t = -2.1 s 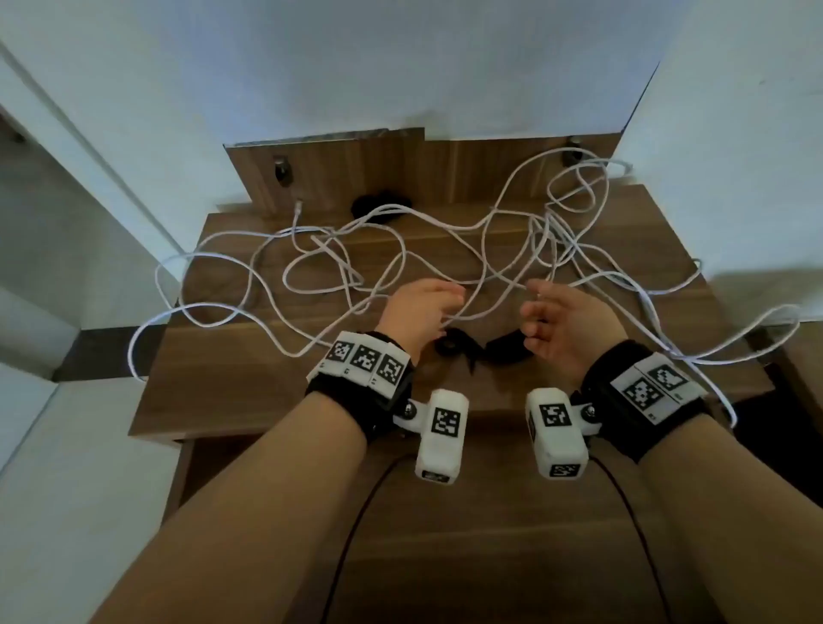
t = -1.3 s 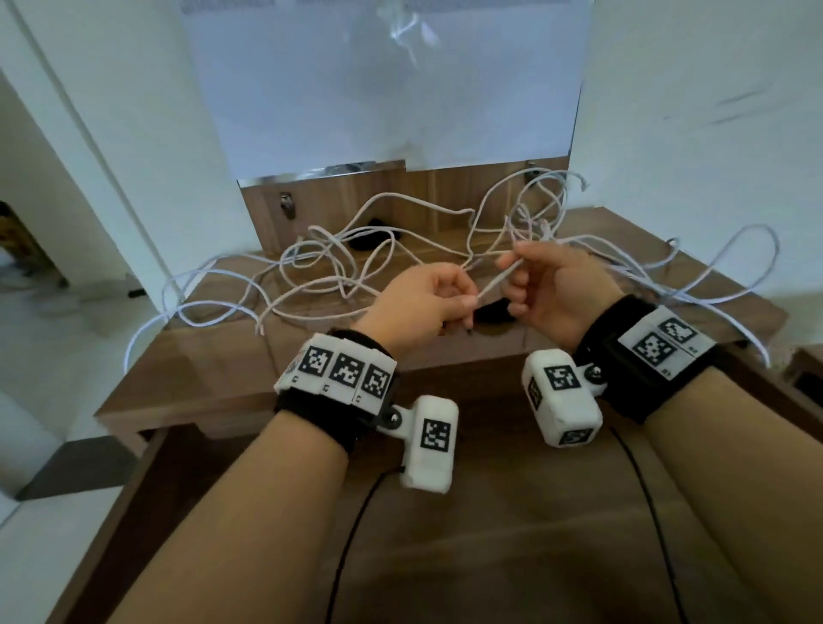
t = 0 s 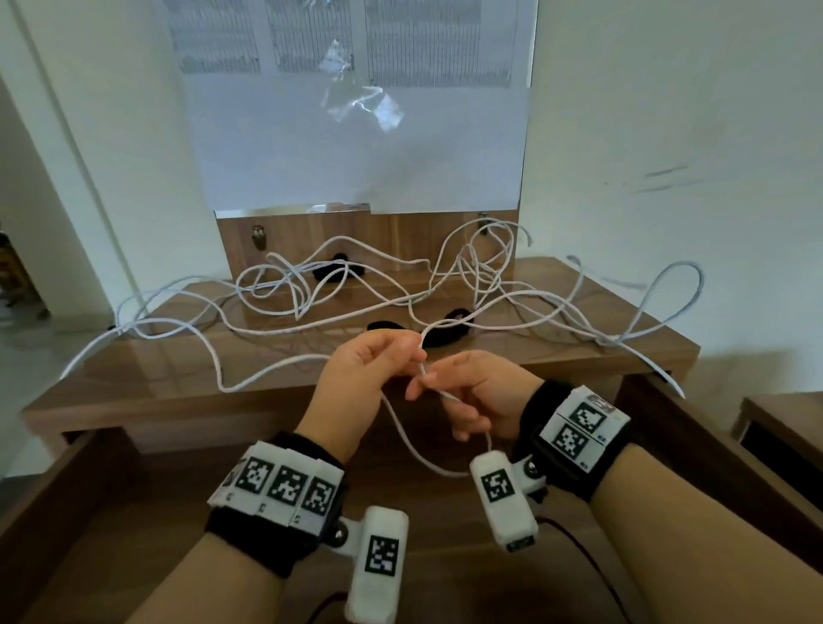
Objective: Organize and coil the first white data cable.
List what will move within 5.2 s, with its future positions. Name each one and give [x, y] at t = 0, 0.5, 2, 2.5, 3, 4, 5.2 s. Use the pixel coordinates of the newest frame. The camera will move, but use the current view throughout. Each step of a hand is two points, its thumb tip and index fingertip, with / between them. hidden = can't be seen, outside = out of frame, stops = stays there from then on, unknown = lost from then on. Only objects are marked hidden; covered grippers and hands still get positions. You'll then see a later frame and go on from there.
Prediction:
white data cable: [423, 367] [401, 358] [434, 333] [411, 331] [363, 299] [351, 321] [410, 299]
left hand: [412, 342]/[420, 337] [380, 378]/[407, 350] [363, 367]/[385, 343] [322, 332]/[338, 318] [335, 320]/[351, 302] [289, 328]/[297, 305] [359, 308]/[394, 295]
right hand: [424, 374]/[410, 394] [467, 310]/[454, 338] [563, 276]/[567, 284] [535, 297]/[566, 267] [490, 298]/[475, 305] [516, 279]/[493, 312] [424, 360]/[426, 404]

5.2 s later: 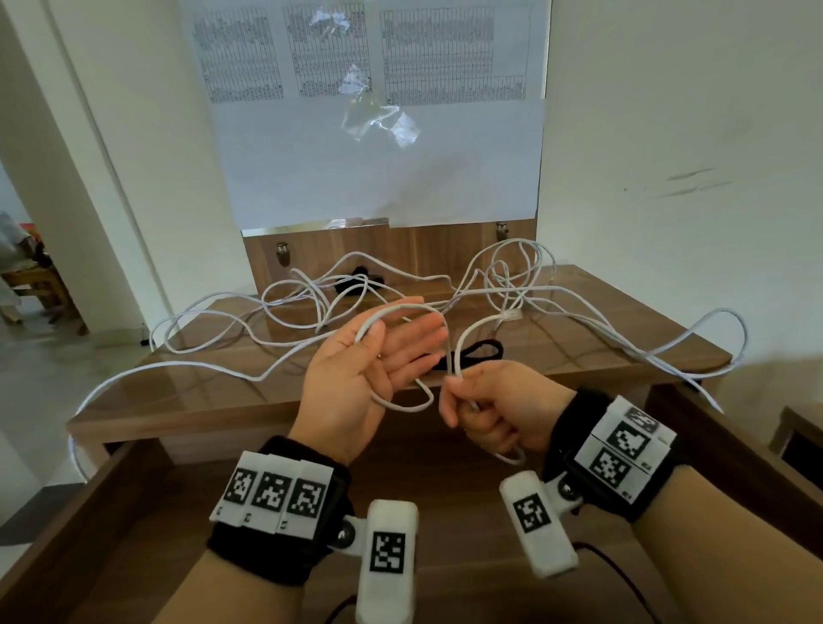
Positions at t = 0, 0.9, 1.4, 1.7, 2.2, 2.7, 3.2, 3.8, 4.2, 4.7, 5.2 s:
white data cable: [431, 311] [492, 381] [458, 376] [396, 334] [433, 352] [443, 347] [445, 372] [456, 318] [527, 347] [464, 375] [489, 311]
left hand: [381, 322]/[416, 308] [469, 438]/[477, 413] [472, 388]/[473, 401] [379, 340]/[403, 348] [421, 353]/[428, 383] [426, 360]/[444, 381] [416, 352]/[421, 385] [434, 383]/[444, 377] [474, 438]/[487, 452] [454, 363]/[438, 385] [408, 359]/[413, 388]
right hand: [445, 371]/[449, 415] [499, 306]/[481, 315] [408, 442]/[419, 465] [419, 382]/[404, 391] [457, 337]/[434, 369] [472, 333]/[457, 359] [459, 415]/[435, 413] [530, 292]/[529, 300] [588, 268]/[581, 276] [444, 348]/[458, 412] [545, 271]/[567, 311]

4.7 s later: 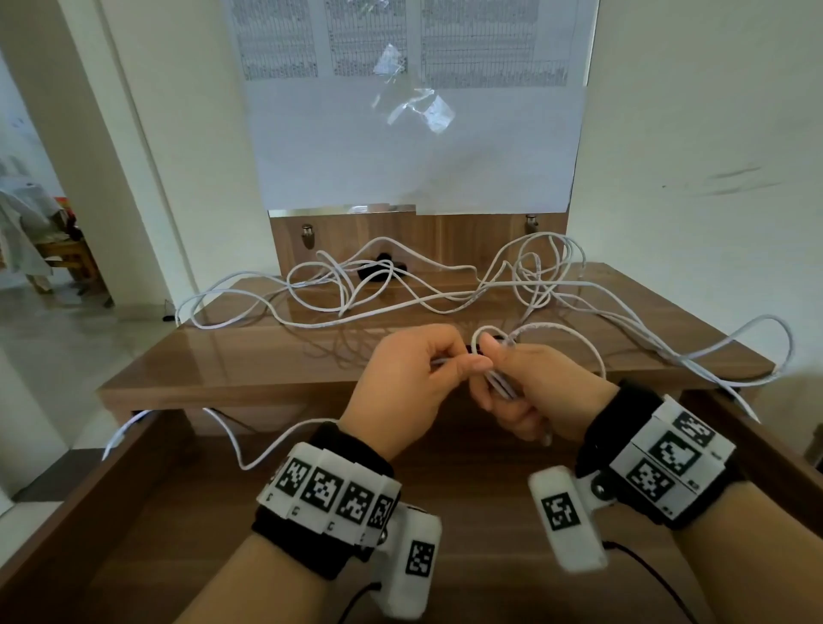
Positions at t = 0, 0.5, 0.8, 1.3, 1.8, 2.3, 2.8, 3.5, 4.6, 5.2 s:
white data cable: [495, 367] [524, 302] [588, 301] [563, 337] [515, 312] [556, 351] [510, 372] [473, 376] [493, 363] [564, 299]
left hand: [486, 354]/[468, 374] [436, 347]/[440, 377] [453, 401]/[452, 422] [424, 340]/[413, 374] [388, 349]/[373, 375] [481, 407]/[449, 430] [491, 375]/[478, 391] [493, 383]/[498, 368] [464, 356]/[472, 353] [505, 441]/[528, 442]
right hand: [475, 338]/[485, 404] [586, 264]/[610, 306] [675, 252]/[670, 260] [550, 304]/[571, 332] [570, 264]/[502, 268] [571, 269]/[560, 246] [477, 366]/[472, 309] [469, 405]/[503, 433] [536, 288]/[542, 312] [593, 276]/[578, 279]

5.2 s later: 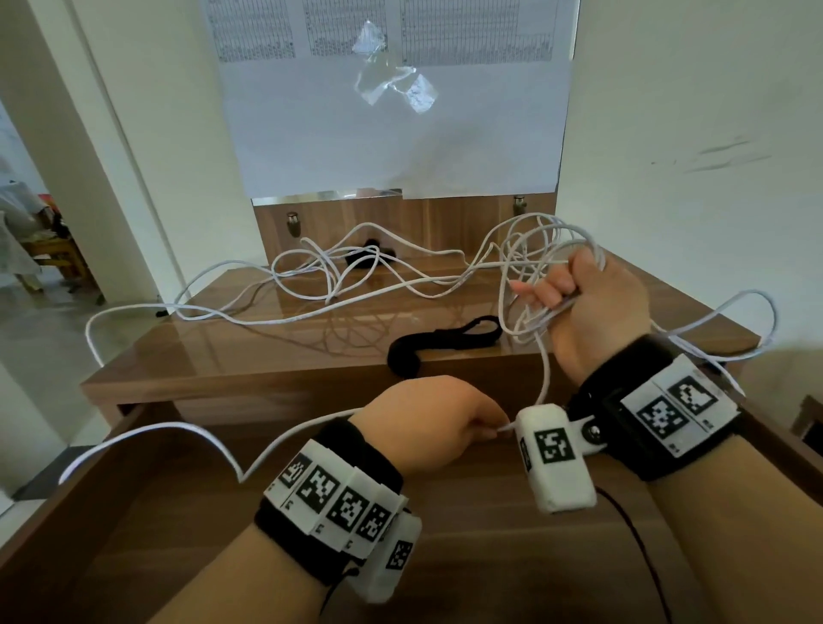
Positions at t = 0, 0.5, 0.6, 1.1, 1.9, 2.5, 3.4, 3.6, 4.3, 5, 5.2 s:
white data cable: [547, 277] [462, 345] [463, 362] [494, 315] [534, 284] [477, 379] [588, 275] [593, 283] [467, 375] [603, 263] [609, 277]
left hand: [490, 421]/[514, 422] [480, 374]/[459, 342] [474, 367]/[454, 317] [413, 310]/[428, 306] [516, 427]/[521, 435] [477, 347]/[450, 353] [504, 397]/[529, 365] [505, 416]/[555, 390] [449, 302]/[441, 333] [439, 362]/[458, 364] [473, 400]/[501, 401]
right hand: [575, 253]/[560, 257] [442, 335]/[443, 365] [446, 311]/[445, 377] [534, 243]/[555, 281] [559, 243]/[548, 263] [459, 318]/[470, 383] [648, 219]/[639, 237] [617, 229]/[611, 243] [488, 282]/[490, 394] [689, 223]/[690, 244] [665, 225]/[653, 237]

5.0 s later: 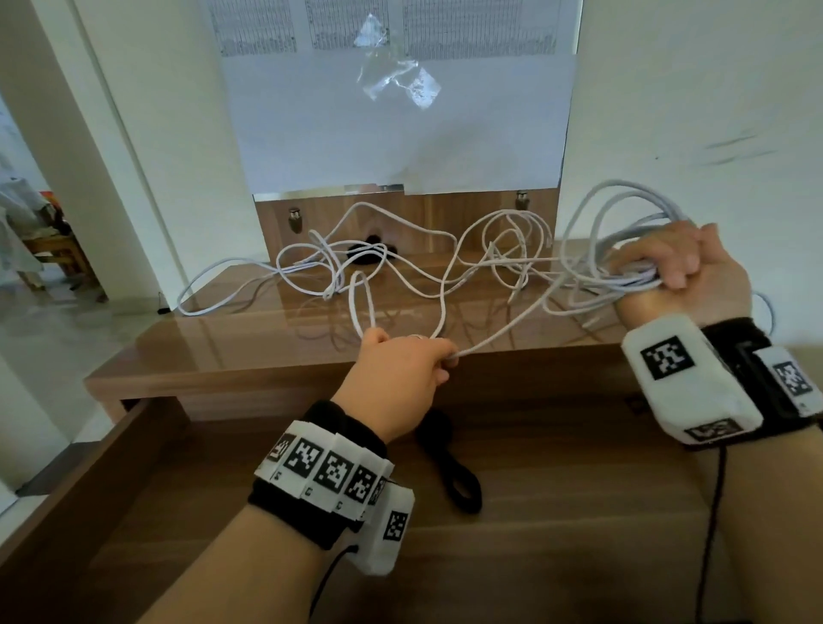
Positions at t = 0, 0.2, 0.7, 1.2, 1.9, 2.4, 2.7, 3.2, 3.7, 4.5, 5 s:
white data cable: [607, 257] [613, 271] [496, 346] [521, 306] [616, 260] [618, 271] [496, 355] [503, 312] [587, 268] [449, 384] [592, 243]
left hand: [442, 357]/[460, 359] [476, 394]/[504, 396] [479, 333]/[465, 337] [444, 330]/[424, 350] [440, 362]/[459, 364] [500, 364]/[494, 377] [476, 330]/[474, 349] [439, 315]/[418, 344] [495, 392]/[501, 404] [410, 300]/[414, 347] [391, 344]/[393, 347]
right hand: [694, 217]/[695, 237] [670, 218]/[658, 231] [468, 311]/[462, 356] [566, 221]/[584, 277] [691, 211]/[670, 232] [647, 213]/[622, 236] [462, 313]/[451, 349] [545, 235]/[573, 283] [644, 201]/[623, 234] [428, 394]/[469, 420] [646, 183]/[630, 211]

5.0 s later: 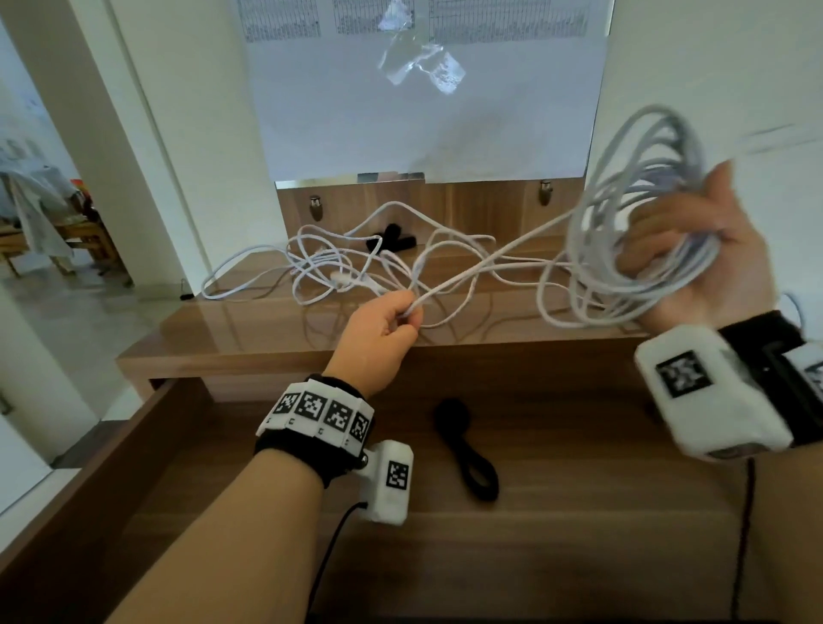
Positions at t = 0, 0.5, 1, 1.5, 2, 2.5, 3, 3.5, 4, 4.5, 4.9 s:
white data cable: [624, 232] [613, 244] [584, 264] [533, 259] [496, 342] [578, 261] [570, 261] [523, 289] [524, 290] [552, 275] [585, 269]
left hand: [411, 332]/[413, 335] [502, 345]/[503, 362] [469, 316]/[478, 341] [521, 390]/[512, 418] [483, 305]/[453, 326] [436, 334]/[445, 323] [385, 277]/[403, 267] [459, 303]/[447, 245] [410, 287]/[396, 277] [368, 290]/[381, 279] [356, 293]/[356, 231]
right hand: [684, 169]/[667, 198] [628, 194]/[589, 217] [606, 206]/[595, 232] [510, 261]/[507, 294] [486, 344]/[524, 366] [620, 202]/[650, 246] [622, 197]/[643, 247] [560, 224]/[592, 269] [563, 228]/[592, 270] [599, 217]/[628, 259] [624, 218]/[649, 252]

